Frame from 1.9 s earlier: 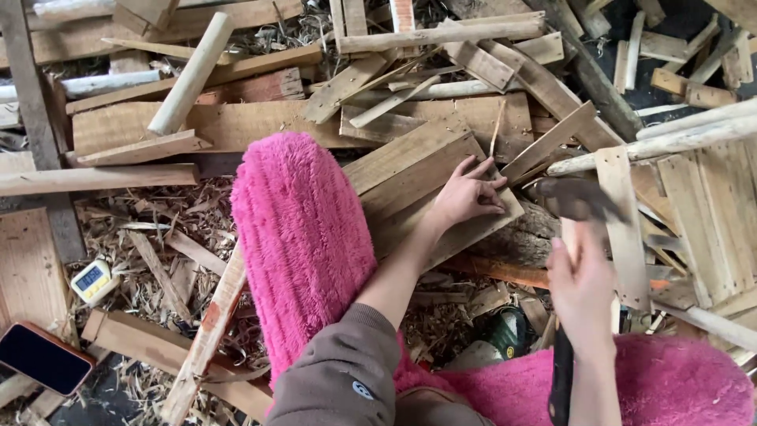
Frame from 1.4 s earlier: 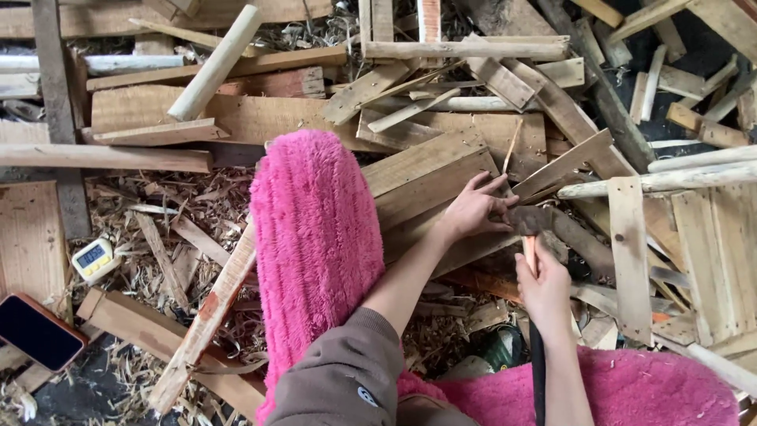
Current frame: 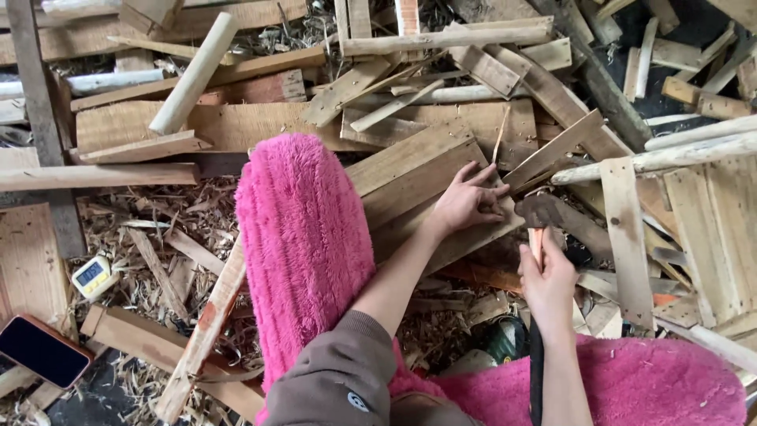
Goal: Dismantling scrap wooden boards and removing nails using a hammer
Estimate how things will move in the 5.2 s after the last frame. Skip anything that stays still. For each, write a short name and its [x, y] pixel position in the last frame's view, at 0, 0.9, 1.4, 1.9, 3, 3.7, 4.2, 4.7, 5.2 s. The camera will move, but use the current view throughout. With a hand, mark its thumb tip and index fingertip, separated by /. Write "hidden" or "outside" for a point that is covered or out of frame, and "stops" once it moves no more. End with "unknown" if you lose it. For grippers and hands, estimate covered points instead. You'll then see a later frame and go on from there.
claw hammer with black grip: [537, 296] [528, 296] [528, 306] [518, 307] [527, 305] [530, 288] [532, 276] [532, 291] [524, 286]
left hand: [500, 222]/[498, 215] [502, 223]/[495, 217] [495, 222]/[491, 210] [490, 217]/[487, 169] [470, 218]/[476, 187] [472, 215]/[476, 187] stops
right hand: [527, 248]/[546, 225] [515, 244]/[513, 245] [529, 243]/[546, 224] [516, 244]/[533, 225] [518, 246]/[531, 225] [516, 241]/[523, 219] [519, 235]/[526, 216] [518, 240]/[524, 224] [509, 236]/[508, 228]

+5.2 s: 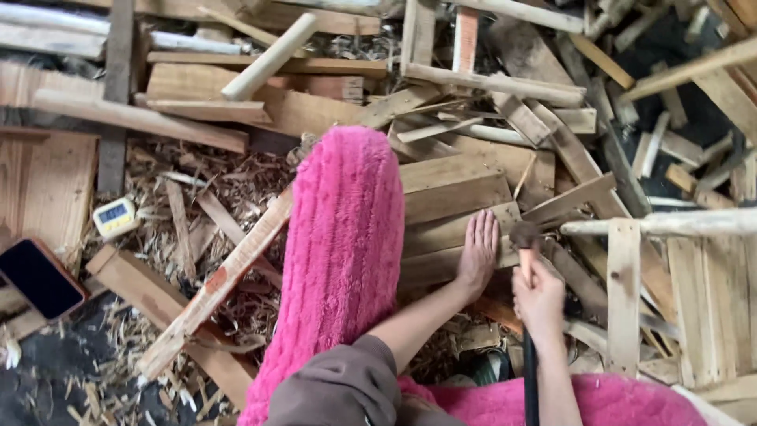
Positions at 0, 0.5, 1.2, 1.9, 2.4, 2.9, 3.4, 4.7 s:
claw hammer with black grip: [529, 317] [540, 321] [542, 320] [532, 307] [548, 319] [522, 320] [503, 312] [503, 312]
short wooden plank with nail holes: [461, 262] [461, 262] [461, 262] [461, 262] [461, 262] [461, 262] [460, 254] [519, 368]
left hand: [489, 242]/[496, 219] [488, 241]/[495, 218] [485, 240]/[494, 218] [488, 233]/[496, 211] [486, 237]/[494, 216] [491, 266]/[491, 220] [483, 269]/[495, 217] [551, 322]/[573, 351]
right hand: [520, 269]/[520, 262] [529, 267]/[530, 261] [535, 269]/[542, 256] [522, 261]/[528, 247] [542, 268]/[554, 249] [529, 283]/[545, 269] [527, 249]/[533, 244] [607, 372]/[583, 346]

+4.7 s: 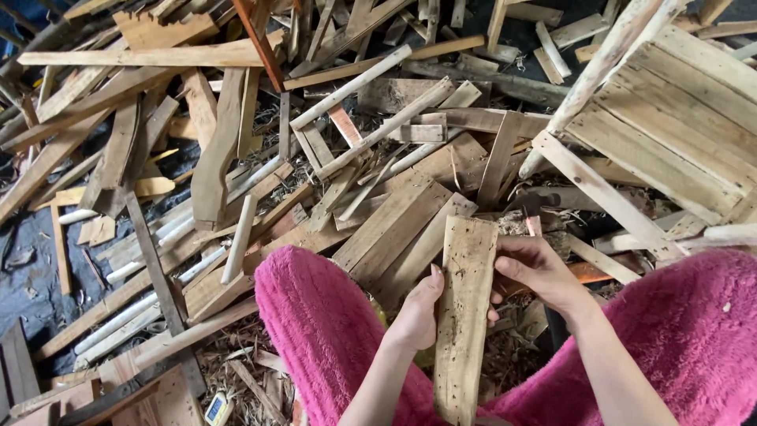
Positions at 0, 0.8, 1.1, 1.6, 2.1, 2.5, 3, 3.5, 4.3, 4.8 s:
claw hammer with black grip: [544, 266] [544, 266] [552, 267] [546, 255] [570, 245] [571, 265] [616, 294] [610, 293] [592, 300] [565, 288]
short wooden plank with nail holes: [464, 314] [499, 277] [511, 254] [477, 208] [470, 188] [462, 194] [496, 210] [505, 217] [508, 214] [486, 214]
left hand: [434, 266]/[482, 270] [493, 316]/[516, 301] [512, 306]/[521, 292] [464, 269]/[457, 240] [443, 260]/[436, 220] [439, 259]/[433, 221] [458, 272]/[459, 233] [459, 278]/[465, 237] [446, 278]/[447, 230] [410, 261]/[406, 224]
right hand: [498, 268]/[479, 262] [524, 218]/[519, 220] [560, 216]/[558, 206] [536, 243]/[545, 236] [559, 232]/[543, 240] [563, 255]/[553, 273] [626, 275]/[605, 320] [606, 275]/[625, 309] [561, 302]/[587, 326] [527, 262]/[527, 272]

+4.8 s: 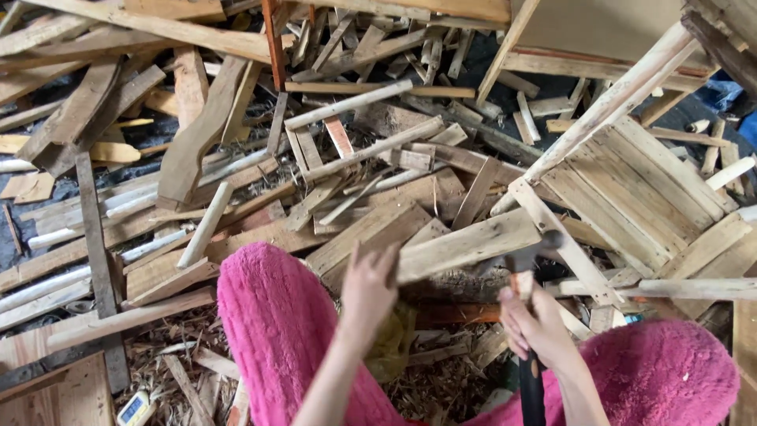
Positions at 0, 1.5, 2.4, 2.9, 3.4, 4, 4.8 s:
claw hammer with black grip: [525, 325] [492, 310] [504, 323] [506, 330] [547, 310] [472, 330] [472, 334]
short wooden plank with nail holes: [467, 246] [450, 240] [465, 246] [443, 237] [433, 272] [401, 270] [402, 279]
left hand: [392, 276]/[396, 240] [409, 280]/[408, 275] [458, 299]/[466, 301] [440, 295]/[424, 267] [407, 303]/[404, 255] [373, 284]/[371, 260] [388, 283]/[389, 267]
right hand: [503, 292]/[500, 302] [486, 280]/[481, 281] [487, 284]/[486, 284] [493, 307]/[490, 301] [541, 270]/[538, 264] [460, 274]/[458, 289] [454, 276]/[454, 293]

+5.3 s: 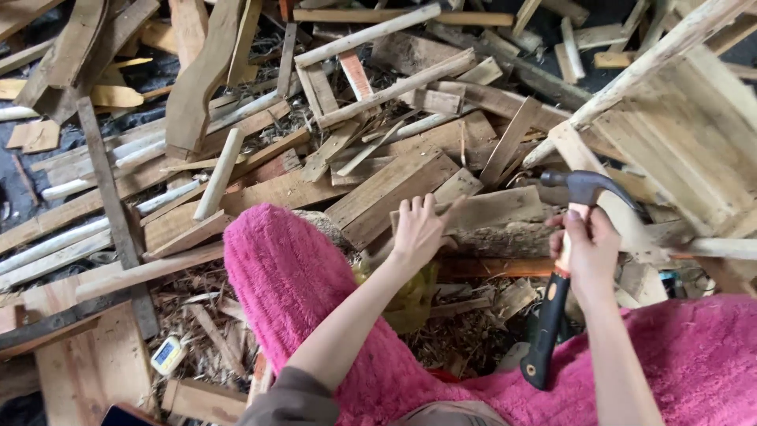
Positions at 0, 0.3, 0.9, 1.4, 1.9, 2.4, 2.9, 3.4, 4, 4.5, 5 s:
claw hammer with black grip: [562, 272] [599, 283] [550, 272] [553, 274] [553, 267] [561, 265] [561, 266] [563, 260] [551, 264] [559, 270] [561, 282]
short wooden plank with nail holes: [473, 213] [465, 215] [454, 211] [452, 208] [456, 214] [458, 213] [463, 211] [460, 216] [457, 213] [468, 193] [491, 227]
left hand: [449, 243]/[453, 197] [443, 234]/[449, 205] [441, 211]/[453, 198] [435, 211]/[449, 196] [436, 212]/[448, 202] [441, 213]/[451, 202] [440, 209]/[452, 200] [437, 214]/[450, 207] [431, 217]/[447, 207] [425, 227]/[434, 209] [420, 287]/[451, 267]
right hand: [570, 209]/[564, 207] [569, 213]/[583, 184] [525, 207]/[533, 181] [533, 215]/[546, 188] [533, 209]/[548, 181] [549, 210]/[562, 186] [545, 210]/[551, 187] [549, 203]/[554, 185] [535, 213]/[556, 183] [555, 209]/[577, 184] [551, 221]/[547, 215]

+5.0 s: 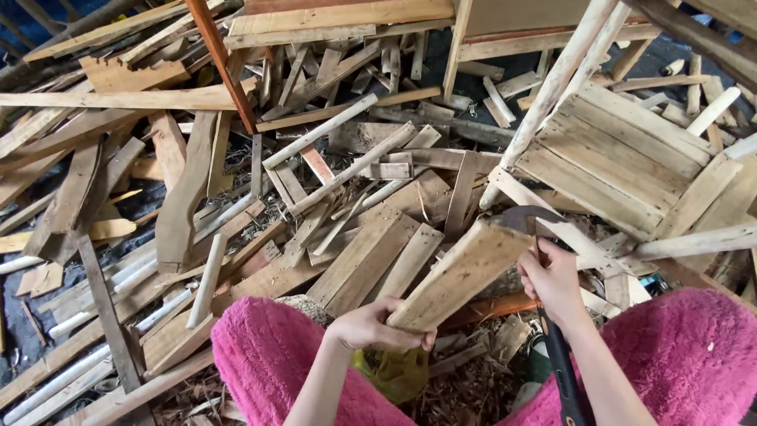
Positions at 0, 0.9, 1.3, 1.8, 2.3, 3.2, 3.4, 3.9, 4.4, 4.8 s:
claw hammer with black grip: [546, 314] [529, 308] [531, 309] [526, 314] [524, 306] [523, 309] [524, 304] [523, 301] [523, 276] [524, 274]
short wooden plank with nail holes: [461, 275] [465, 341] [477, 340] [476, 293] [487, 296] [476, 284] [479, 281] [469, 248] [461, 260] [460, 258]
left hand: [408, 345]/[434, 319] [408, 372]/[441, 339] [412, 368]/[447, 334] [424, 342]/[445, 311] [429, 323]/[447, 289] [433, 321]/[453, 331] [448, 318]/[466, 333] [448, 311]/[424, 272] [453, 316]/[420, 286] [445, 312]/[423, 277]
right hand: [520, 257]/[516, 252] [512, 272]/[499, 253] [521, 278]/[498, 256] [554, 281]/[491, 258] [548, 285]/[510, 246] [535, 254]/[509, 237] [531, 254]/[523, 240] [526, 231]/[524, 242] [479, 237]/[515, 213] [480, 234]/[514, 223]

